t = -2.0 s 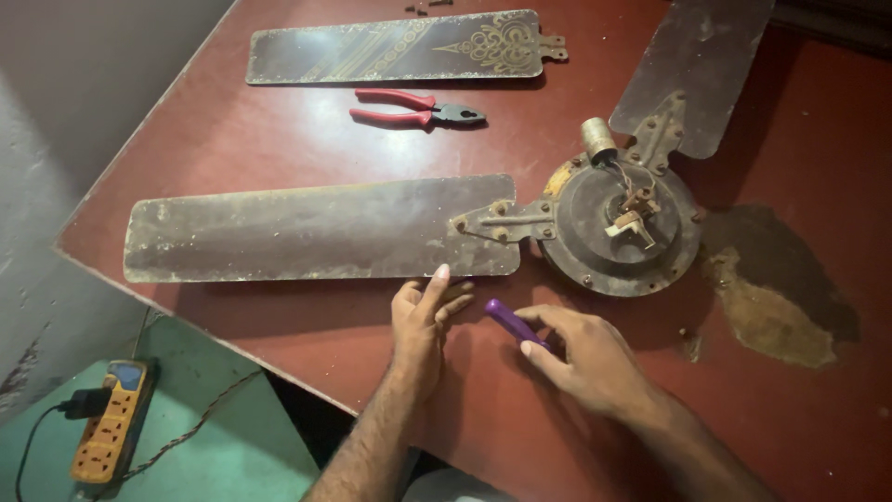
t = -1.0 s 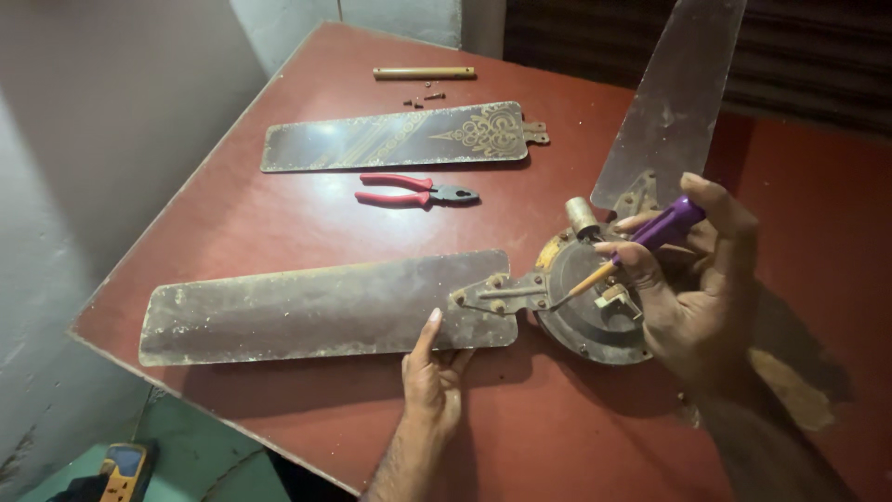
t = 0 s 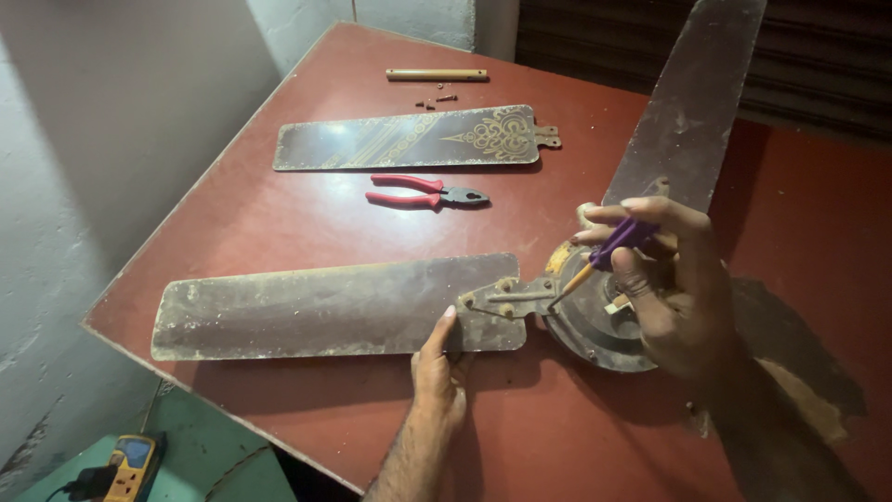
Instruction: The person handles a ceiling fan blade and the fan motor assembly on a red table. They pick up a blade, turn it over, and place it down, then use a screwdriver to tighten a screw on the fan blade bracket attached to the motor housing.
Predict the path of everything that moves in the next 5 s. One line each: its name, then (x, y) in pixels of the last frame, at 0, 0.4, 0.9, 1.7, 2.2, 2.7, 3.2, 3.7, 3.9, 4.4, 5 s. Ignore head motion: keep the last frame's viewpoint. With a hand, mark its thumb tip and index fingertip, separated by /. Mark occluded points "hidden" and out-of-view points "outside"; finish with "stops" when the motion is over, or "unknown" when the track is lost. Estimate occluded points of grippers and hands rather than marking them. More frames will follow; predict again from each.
purple-handled screwdriver: (602, 258) (592, 263) (581, 251) (569, 245) (577, 256) (573, 252) (575, 252) (580, 253) (582, 252) (591, 254) (598, 261)
left hand: (449, 315)/(458, 314) (458, 316)/(462, 313) (466, 315)/(472, 307) (467, 320)/(467, 305) (472, 321)/(478, 311) (471, 321)/(472, 309) (470, 320)/(459, 301) (471, 320)/(461, 301) stops
right hand: (616, 257)/(631, 209) (587, 247)/(610, 214) (583, 231)/(614, 193) (576, 230)/(591, 191) (562, 240)/(588, 199) (562, 229)/(580, 190) (567, 229)/(580, 192) (573, 232)/(586, 196) (575, 231)/(585, 208) (640, 212)/(594, 223) (670, 196)/(643, 237)

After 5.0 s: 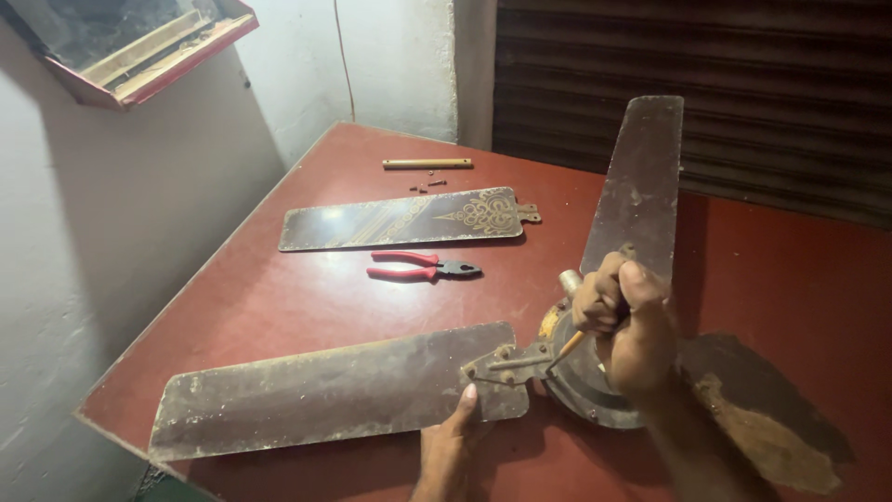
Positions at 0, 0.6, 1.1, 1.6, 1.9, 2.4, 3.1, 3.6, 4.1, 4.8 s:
left hand: (471, 392)/(459, 372) (470, 395)/(465, 378) (469, 392)/(464, 374) (468, 393)/(462, 373) (465, 392)/(470, 381) (333, 391)/(332, 388) (330, 401)/(330, 396) stops
right hand: (633, 271)/(617, 308) (618, 267)/(614, 308) (588, 284)/(595, 325) (590, 282)/(580, 289) (599, 304)/(605, 286) (592, 311)/(613, 282) (590, 303)/(598, 271) (579, 316)/(600, 286) (583, 314)/(588, 288) (593, 301)/(611, 278)

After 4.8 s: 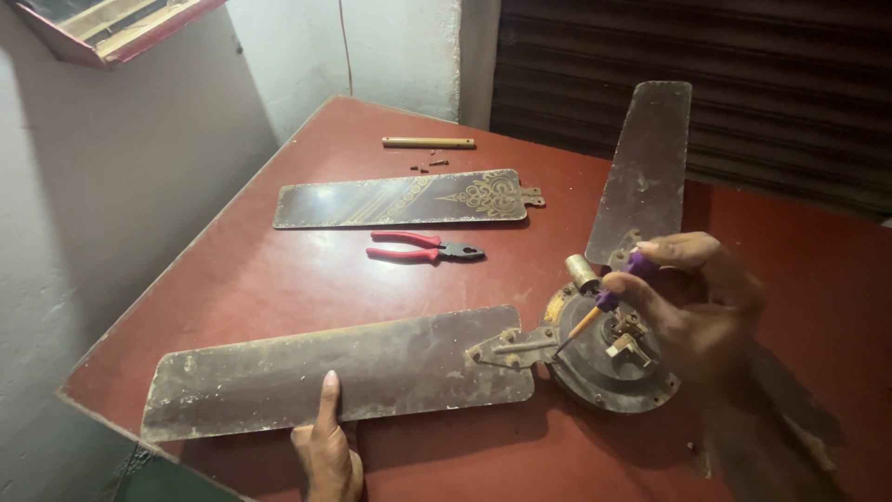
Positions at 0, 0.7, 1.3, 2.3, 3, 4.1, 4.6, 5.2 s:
right hand: (617, 280)/(638, 257) (627, 266)/(629, 244) (609, 263)/(628, 243) (621, 273)/(622, 246) (614, 267)/(616, 246) (610, 268)/(613, 245) (632, 258)/(639, 226) (618, 262)/(632, 240)

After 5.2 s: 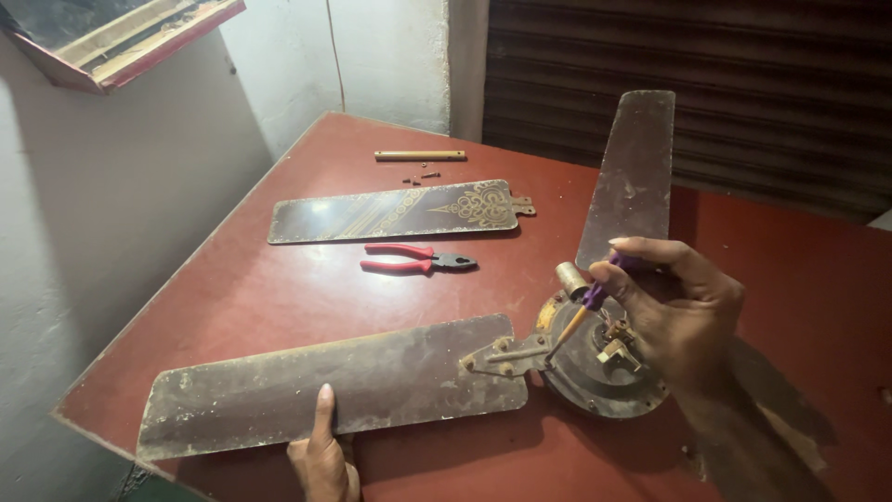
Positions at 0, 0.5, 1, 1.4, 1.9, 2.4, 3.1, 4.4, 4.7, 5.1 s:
purple-handled screwdriver: (590, 301) (583, 303) (582, 308) (584, 305) (583, 307) (583, 306) (581, 301) (571, 307) (574, 306) (581, 306)
right hand: (602, 270)/(615, 248) (602, 270)/(596, 247) (580, 287)/(596, 262) (598, 271)/(605, 253) (604, 273)/(593, 252) (581, 285)/(602, 263) (599, 264)/(593, 238) (580, 280)/(580, 248) (568, 279)/(586, 256) (587, 277)/(595, 249)

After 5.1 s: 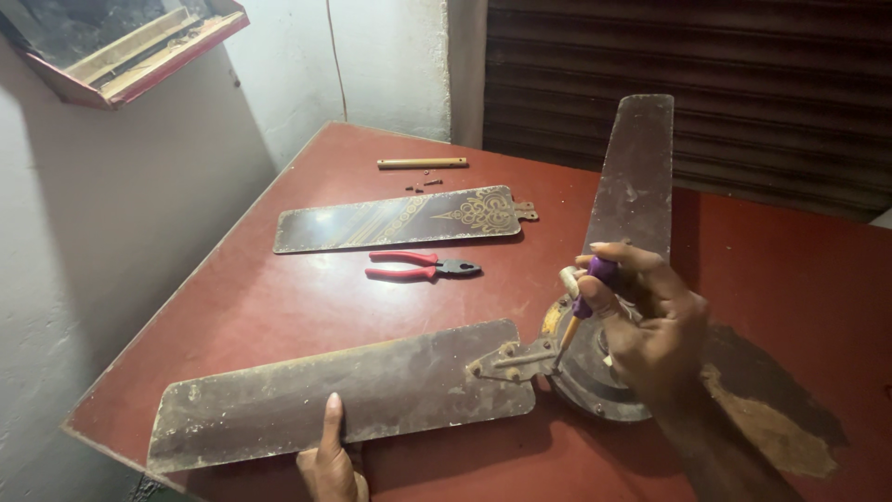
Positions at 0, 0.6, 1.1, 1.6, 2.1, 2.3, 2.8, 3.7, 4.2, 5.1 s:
right hand: (587, 283)/(594, 255) (595, 278)/(598, 250) (585, 273)/(592, 249) (602, 269)/(607, 241) (573, 272)/(584, 238) (575, 272)/(579, 229) (565, 289)/(579, 261) (576, 280)/(587, 252) (574, 268)/(579, 242) (577, 279)/(585, 254)

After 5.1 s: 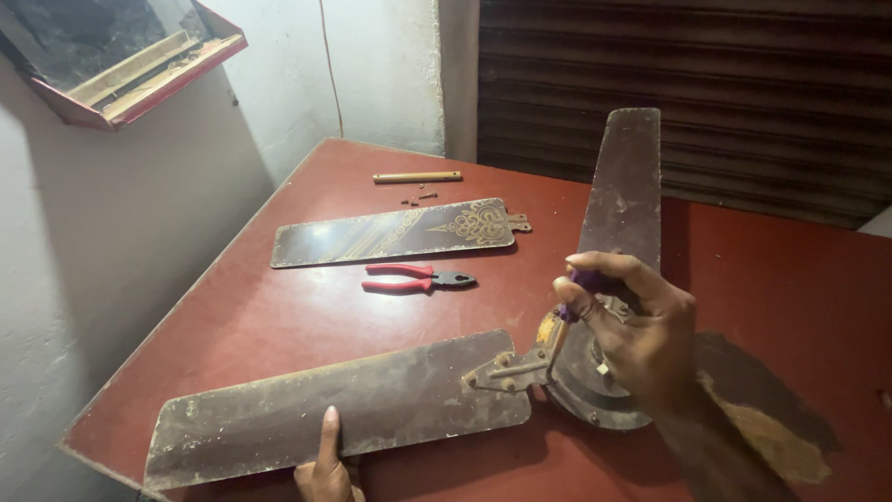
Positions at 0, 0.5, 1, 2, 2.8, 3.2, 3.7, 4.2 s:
right hand: (567, 290)/(573, 266) (581, 277)/(569, 247) (573, 282)/(580, 263) (564, 286)/(575, 270) (588, 277)/(587, 254) (563, 290)/(575, 265) (566, 288)/(556, 256) (562, 302)/(575, 274)

